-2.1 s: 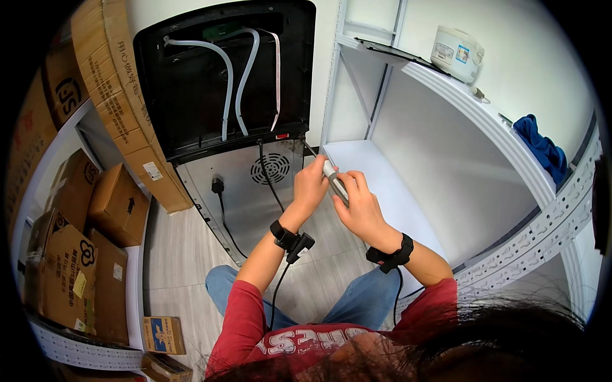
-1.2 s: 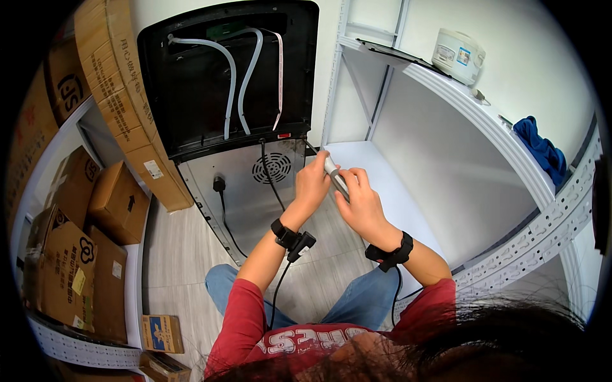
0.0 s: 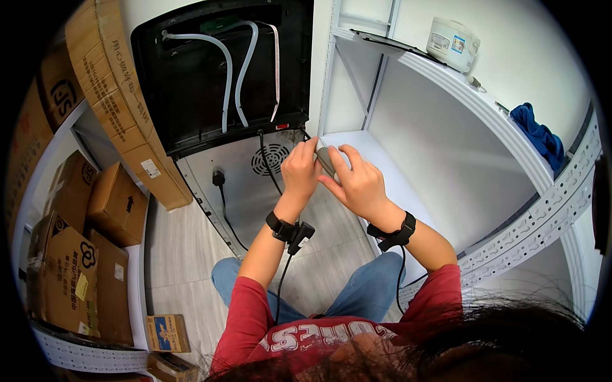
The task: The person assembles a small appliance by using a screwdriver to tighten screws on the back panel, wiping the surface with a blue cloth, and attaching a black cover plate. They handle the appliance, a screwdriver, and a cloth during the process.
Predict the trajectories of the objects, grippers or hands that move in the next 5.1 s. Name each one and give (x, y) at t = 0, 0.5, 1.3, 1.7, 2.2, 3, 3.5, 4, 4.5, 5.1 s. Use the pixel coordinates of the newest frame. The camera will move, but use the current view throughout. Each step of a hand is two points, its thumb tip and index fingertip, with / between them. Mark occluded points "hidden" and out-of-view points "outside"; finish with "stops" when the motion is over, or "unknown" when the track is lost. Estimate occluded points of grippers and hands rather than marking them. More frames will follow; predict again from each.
grey and white handled screwdriver: (324, 158) (331, 150) (334, 153) (333, 154) (333, 154) (333, 154) (335, 158) (338, 158) (338, 159) (331, 167)
left hand: (315, 154)/(316, 138) (323, 155)/(325, 136) (324, 154)/(326, 137) (321, 153)/(322, 134) (325, 155)/(325, 135) (322, 156)/(325, 136) (324, 154)/(323, 135) (302, 143)/(294, 134) (301, 130)/(298, 128) (297, 151)/(297, 151)
right hand: (330, 174)/(329, 156) (333, 171)/(333, 155) (340, 168)/(342, 148) (342, 169)/(342, 151) (335, 172)/(340, 153) (339, 172)/(339, 155) (337, 172)/(341, 152) (350, 180)/(346, 171) (330, 158)/(334, 146) (324, 166)/(328, 156)

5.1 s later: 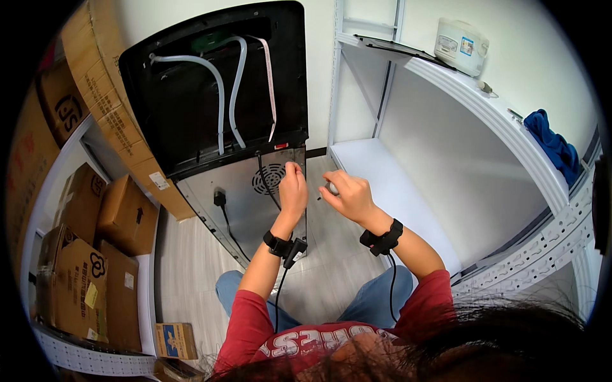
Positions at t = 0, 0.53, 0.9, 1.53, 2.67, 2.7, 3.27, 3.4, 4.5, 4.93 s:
grey and white handled screwdriver: (331, 189) (327, 199) (332, 174) (337, 171) (334, 171) (332, 172) (333, 170) (336, 169) (333, 177) (334, 178)
left hand: (297, 170)/(298, 170) (304, 184)/(307, 194) (315, 173)/(316, 169) (328, 175)/(320, 152) (322, 174)/(325, 152) (323, 174)/(327, 152) (326, 169)/(320, 148) (330, 170)/(325, 149) (324, 174)/(325, 155) (327, 169)/(321, 160)
right hand: (323, 188)/(327, 177) (323, 200)/(329, 191) (333, 189)/(345, 180) (337, 189)/(352, 180) (334, 194)/(336, 180) (334, 194)/(336, 179) (345, 189)/(343, 169) (342, 190)/(343, 171) (337, 194)/(341, 178) (338, 195)/(342, 176)

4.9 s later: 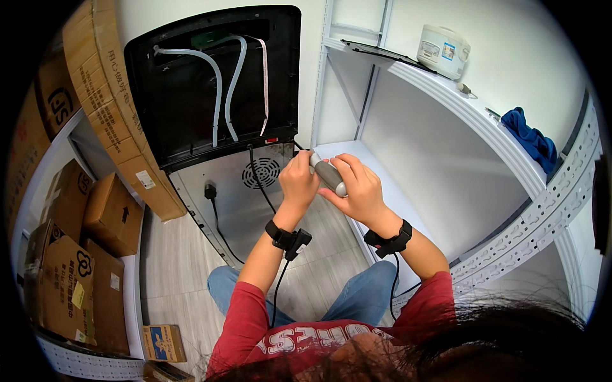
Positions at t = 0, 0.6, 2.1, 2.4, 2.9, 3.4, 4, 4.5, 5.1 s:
grey and white handled screwdriver: (323, 169) (323, 174) (328, 198) (330, 203) (310, 231) (303, 263) (298, 280) (310, 274) (329, 236)
left hand: (316, 162)/(311, 153) (323, 160)/(308, 159) (307, 178)/(301, 168) (308, 192)/(307, 187) (298, 244)/(294, 239) (279, 275)/(276, 276) (280, 274)/(273, 273) (290, 269)/(292, 274) (317, 229)/(320, 236)
right hand: (328, 184)/(332, 164) (325, 191)/(329, 171) (336, 212)/(337, 200) (327, 215)/(334, 196) (300, 234)/(302, 232) (297, 259)/(299, 263) (291, 276)/(292, 279) (303, 272)/(305, 275) (322, 230)/(324, 234)

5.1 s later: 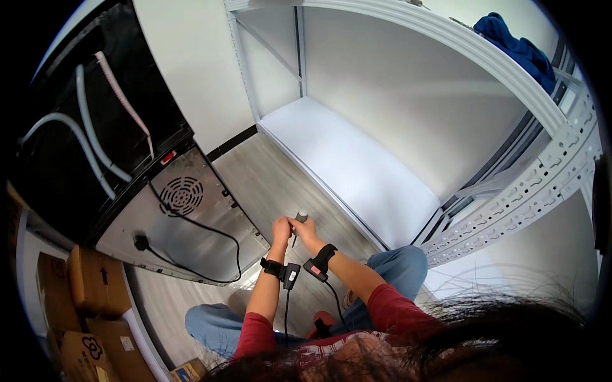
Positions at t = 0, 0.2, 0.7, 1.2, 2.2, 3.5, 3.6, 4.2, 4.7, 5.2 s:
grey and white handled screwdriver: (299, 222) (300, 220) (299, 202) (313, 110) (444, 3) (447, 22) (449, 30) (454, 24) (457, 19) (457, 19)
left hand: (284, 217)/(290, 224) (284, 217)/(290, 222) (284, 204)/(287, 203) (289, 128)/(294, 123) (415, 36)/(418, 38) (431, 18)/(440, 13) (448, 21)/(459, 16) (492, 70)/(499, 60) unknown
right hand: (289, 217)/(294, 220) (287, 217)/(293, 220) (286, 205)/(299, 204) (294, 127)/(305, 110) (446, 38)/(432, 13) (445, 50)/(435, 38) (452, 50)/(442, 39) (528, 76)/(522, 62) unknown

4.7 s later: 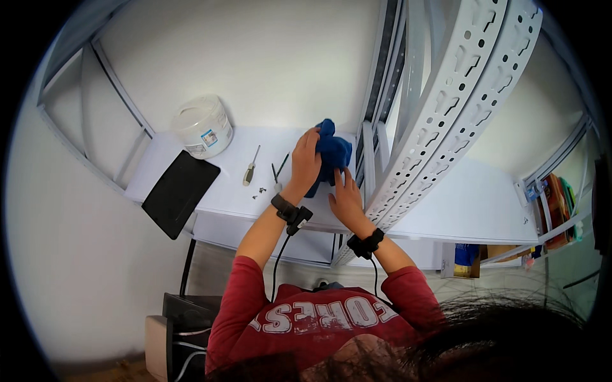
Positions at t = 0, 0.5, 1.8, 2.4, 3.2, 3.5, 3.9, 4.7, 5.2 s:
blue cloth: (328, 156) (326, 209) (334, 356) (338, 366) (192, 375) (155, 362) (161, 329) (156, 367) (163, 368)
left hand: (314, 147)/(318, 135) (292, 216)/(293, 221) (325, 353)/(323, 335) (314, 341)/(308, 329) outside/(186, 377) (168, 362)/(155, 355) (171, 365)/(152, 360) (158, 374)/(143, 376) outside
right hand: (333, 196)/(338, 169) (314, 232)/(336, 206) (346, 356)/(351, 347) outside/(375, 378) (208, 366)/(200, 355) (170, 356)/(147, 348) (172, 331)/(154, 316) (168, 370)/(146, 364) (178, 361)/(153, 363)

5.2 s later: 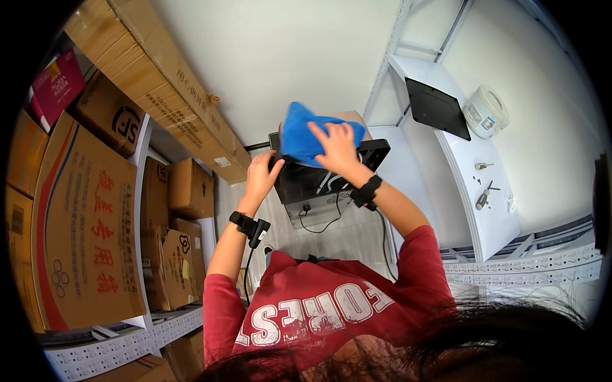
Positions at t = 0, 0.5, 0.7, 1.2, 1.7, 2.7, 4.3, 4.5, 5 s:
blue cloth: (314, 137) (310, 142) (301, 144) (329, 193) (288, 226) (297, 207) (306, 203) (302, 203) (304, 215)
left hand: (280, 161)/(274, 155) (277, 159)/(272, 154) (276, 160)/(270, 155) (293, 199)/(281, 171) (274, 224)/(272, 210) (306, 220)/(295, 204) (313, 217)/(309, 198) (309, 214)/(302, 198) (311, 225)/(304, 211)
right hand: (319, 153)/(310, 123) (316, 163)/(308, 134) (316, 162)/(302, 136) (342, 206)/(340, 186) (311, 226)/(309, 202) (304, 216)/(304, 195) (313, 216)/(310, 197) (310, 217)/(306, 198) (314, 229)/(309, 210)

